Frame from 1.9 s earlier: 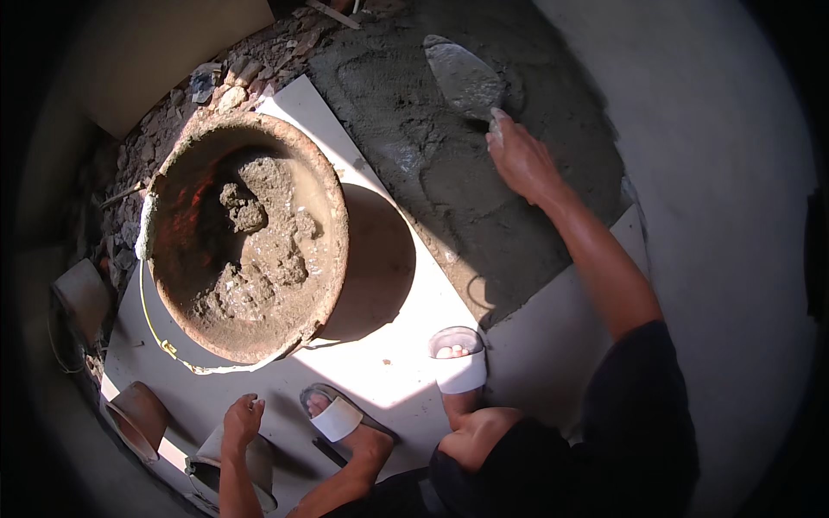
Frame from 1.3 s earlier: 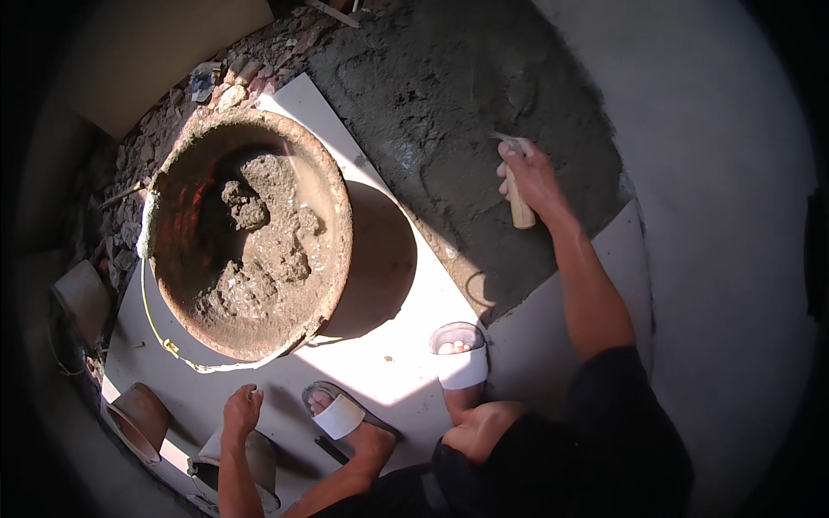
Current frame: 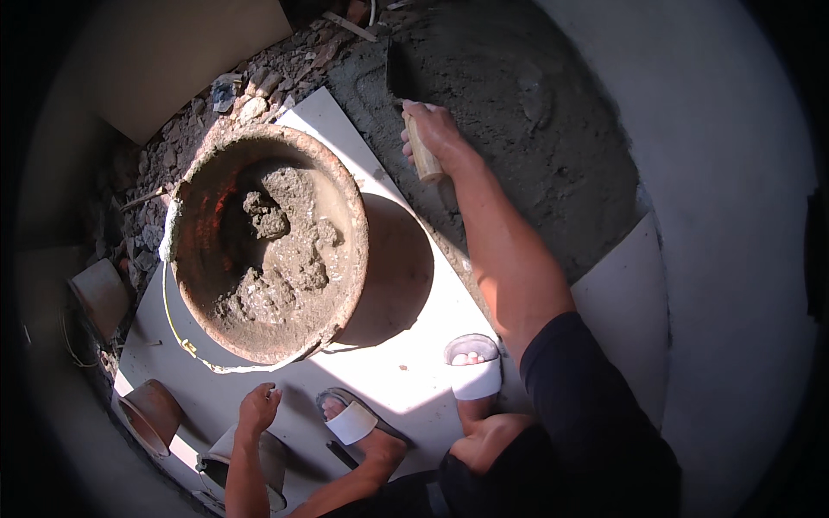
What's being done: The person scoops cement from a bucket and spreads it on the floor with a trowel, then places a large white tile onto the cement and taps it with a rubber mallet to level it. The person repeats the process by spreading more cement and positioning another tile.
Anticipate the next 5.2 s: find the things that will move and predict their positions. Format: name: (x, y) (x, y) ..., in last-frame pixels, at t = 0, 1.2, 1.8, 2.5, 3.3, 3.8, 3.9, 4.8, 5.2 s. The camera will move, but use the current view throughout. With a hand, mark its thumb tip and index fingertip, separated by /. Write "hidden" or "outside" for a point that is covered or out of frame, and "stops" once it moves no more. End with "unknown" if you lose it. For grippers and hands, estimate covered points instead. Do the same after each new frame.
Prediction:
steel trowel with wooden handle: (402, 98) (620, 196) (636, 200) (640, 221) (624, 228) (635, 244) (635, 239) (623, 250) (565, 205)
left hand: (277, 392)/(270, 388) (265, 378)/(260, 377) (264, 374)/(262, 372) (265, 365)/(262, 363) (267, 363)/(262, 359) (265, 358)/(260, 354) (265, 361)/(261, 357) (266, 351)/(261, 346) (257, 360)/(252, 354)
right hand: (407, 102)/(405, 116) (624, 204)/(616, 209) (648, 206)/(653, 216) (650, 232)/(649, 230) (626, 244)/(631, 234) (642, 251)/(643, 248) (644, 248)/(647, 244) (634, 260)/(623, 262) (571, 206)/(568, 208)

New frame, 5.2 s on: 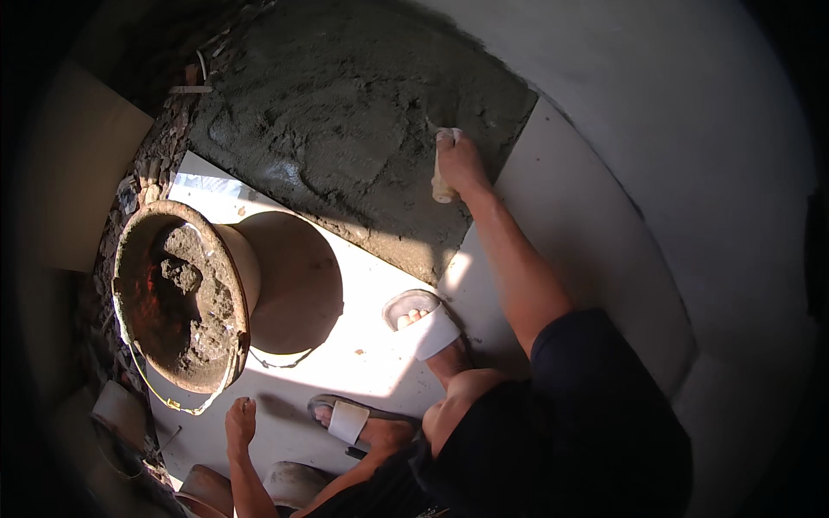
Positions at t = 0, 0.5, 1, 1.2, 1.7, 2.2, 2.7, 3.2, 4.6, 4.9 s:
steel trowel with wooden handle: (437, 132) (368, 169) (352, 143) (430, 113) (416, 102) (418, 198) (238, 144) (432, 258) (212, 260) (218, 291)
left hand: (250, 402)/(246, 399) (189, 425)/(188, 429) (138, 385)/(136, 382) (142, 376)/(143, 372) (143, 369)/(148, 370) (144, 354)/(150, 360) (156, 372)/(163, 373) (145, 356)/(151, 363) (133, 321)/(144, 323) (127, 329)/(137, 319)
right hand: (439, 130)/(444, 134) (403, 200)/(405, 173) (373, 177)/(368, 148) (442, 146)/(442, 122) (414, 125)/(424, 110) (431, 217)/(437, 210) (251, 159)/(264, 143) (457, 290)/(455, 263) (212, 275)/(234, 252) (227, 312)/(246, 286)

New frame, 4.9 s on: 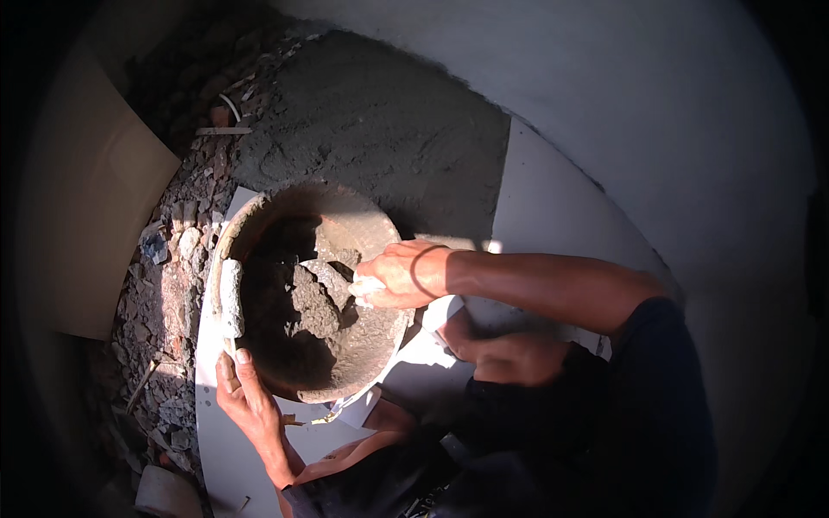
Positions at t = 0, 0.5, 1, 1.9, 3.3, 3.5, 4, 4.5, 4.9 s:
steel trowel with wooden handle: (345, 287) (436, 212) (486, 170) (496, 141) (478, 192) (451, 170) (492, 237) (494, 217) (468, 179)
cement-stained orange bucket with wire handle: (315, 293) (292, 301) stops
left hand: (237, 353)/(239, 345) (207, 368)/(221, 370) (199, 376)/(215, 382) (296, 333)/(250, 291) (275, 340)/(240, 317) (261, 348)/(224, 323) (279, 352)/(233, 325) (290, 360)/(238, 328) (315, 360)/(263, 320)
right hand: (367, 298)/(367, 279) (483, 236)/(473, 228) (502, 191)/(508, 189) (504, 145)/(512, 157) (488, 193)/(486, 203) (466, 163)/(470, 176) (510, 248)/(517, 243) (512, 222)/(521, 216) (490, 180)/(500, 187)

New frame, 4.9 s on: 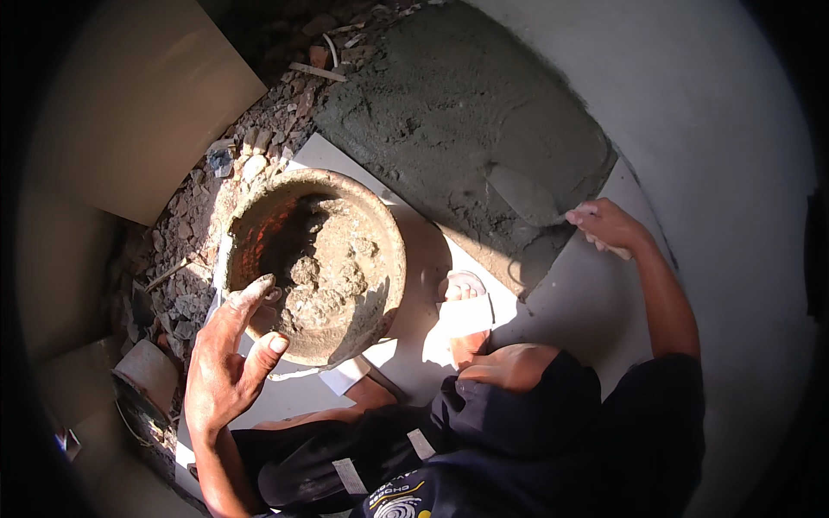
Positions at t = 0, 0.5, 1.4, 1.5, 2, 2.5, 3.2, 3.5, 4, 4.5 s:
steel trowel with wooden handle: (549, 208) (494, 211) (572, 201) (565, 224) (583, 161) (465, 51) (395, 143) (408, 133) (439, 174) (564, 206)
cement-stained orange bucket with wire handle: (313, 268) (313, 268) (313, 268) (313, 268) (313, 268) (313, 268) (313, 268) (313, 268) (313, 268) (306, 283)
left hand: (287, 343)/(260, 285) (282, 342)/(264, 291) (277, 316)/(262, 273) (282, 319)/(267, 278) (291, 300)/(275, 269) (271, 335)/(253, 312) (201, 308)/(191, 281) (202, 319)/(193, 287) (192, 311)/(182, 282) (233, 323)/(238, 335)
right hand: (571, 220)/(580, 230) (515, 237)/(529, 229) (568, 214)/(577, 224) (564, 234)/(558, 247) (583, 157)/(572, 166) (463, 54)/(467, 66) (408, 136)/(422, 142) (420, 127)/(436, 131) (465, 183)/(477, 175) (582, 236)/(587, 242)

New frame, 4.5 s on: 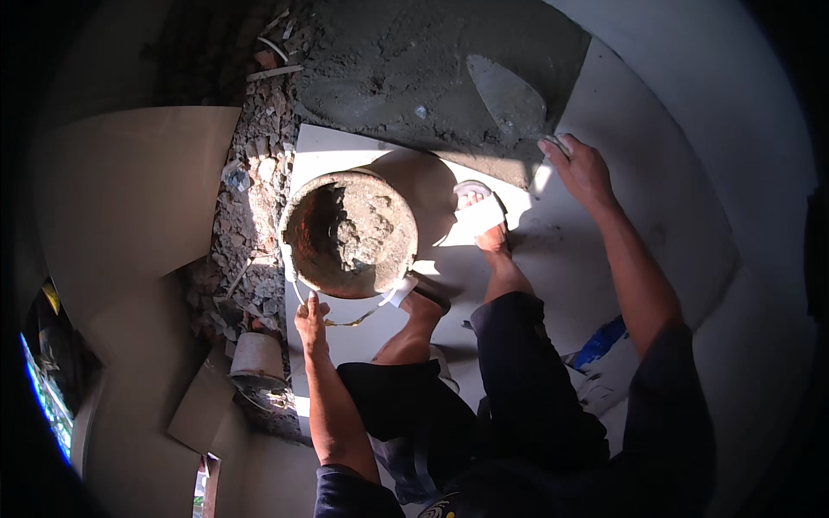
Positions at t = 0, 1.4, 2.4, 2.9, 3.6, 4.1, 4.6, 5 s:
steel trowel with wooden handle: (528, 122) (522, 419) (570, 350) (558, 323) (558, 355) (526, 201) (490, 135) (515, 81)
cement-stained orange bucket with wire handle: (348, 233) (517, 309) (558, 304) stops
left hand: (310, 292)/(316, 296) (501, 344)/(499, 350) (546, 302)/(541, 287) (544, 300)/(553, 283) (364, 156)/(368, 139) (356, 184)/(354, 172) (379, 203)/(383, 179) (378, 203)/(382, 180)
right hand: (547, 150)/(559, 146) (517, 438)/(506, 436) (564, 366)/(569, 367) (558, 327)/(549, 333) (549, 373)/(543, 369) (532, 232)/(531, 235) (482, 144)/(475, 143) (515, 87)/(507, 94)

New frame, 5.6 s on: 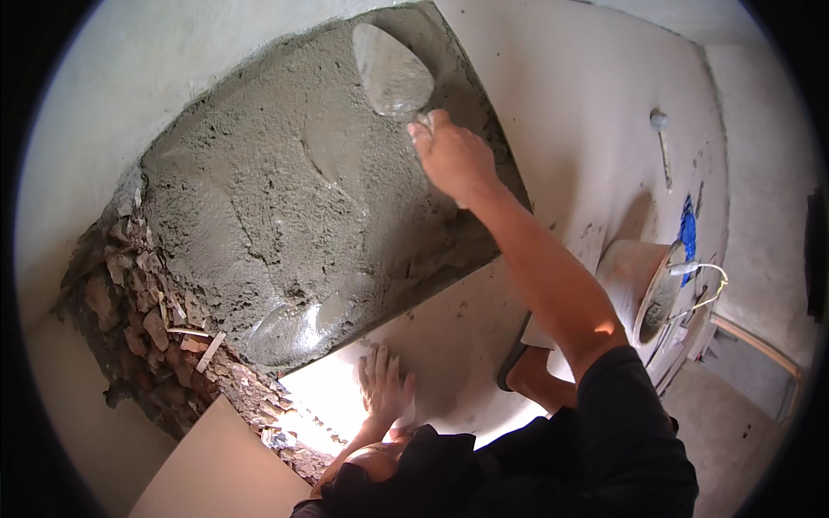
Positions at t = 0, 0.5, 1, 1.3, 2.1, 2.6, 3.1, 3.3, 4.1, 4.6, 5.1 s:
steel trowel with wooden handle: (408, 98) (441, 93) (482, 145) (513, 250) (483, 185) (502, 234) (518, 265) (516, 294) (512, 261) (439, 285) (480, 244)
left hand: (410, 376)/(395, 357) (410, 376)/(395, 358) (411, 377)/(397, 358) (412, 376)/(398, 358) (409, 374)/(396, 356) (409, 374)/(397, 355) (408, 371)/(395, 352) (407, 371)/(396, 352) (408, 373)/(396, 354) (411, 375)/(402, 363) (415, 383)/(412, 373)
right hand: (422, 120)/(437, 122) (449, 104)/(449, 113) (488, 165)/(491, 161) (516, 265)/(524, 249) (478, 208)/(488, 197) (507, 252)/(512, 237) (524, 279)/(524, 267) (524, 314)/(521, 307) (511, 289)/(510, 286) (465, 321)/(460, 301) (471, 276)/(477, 277)

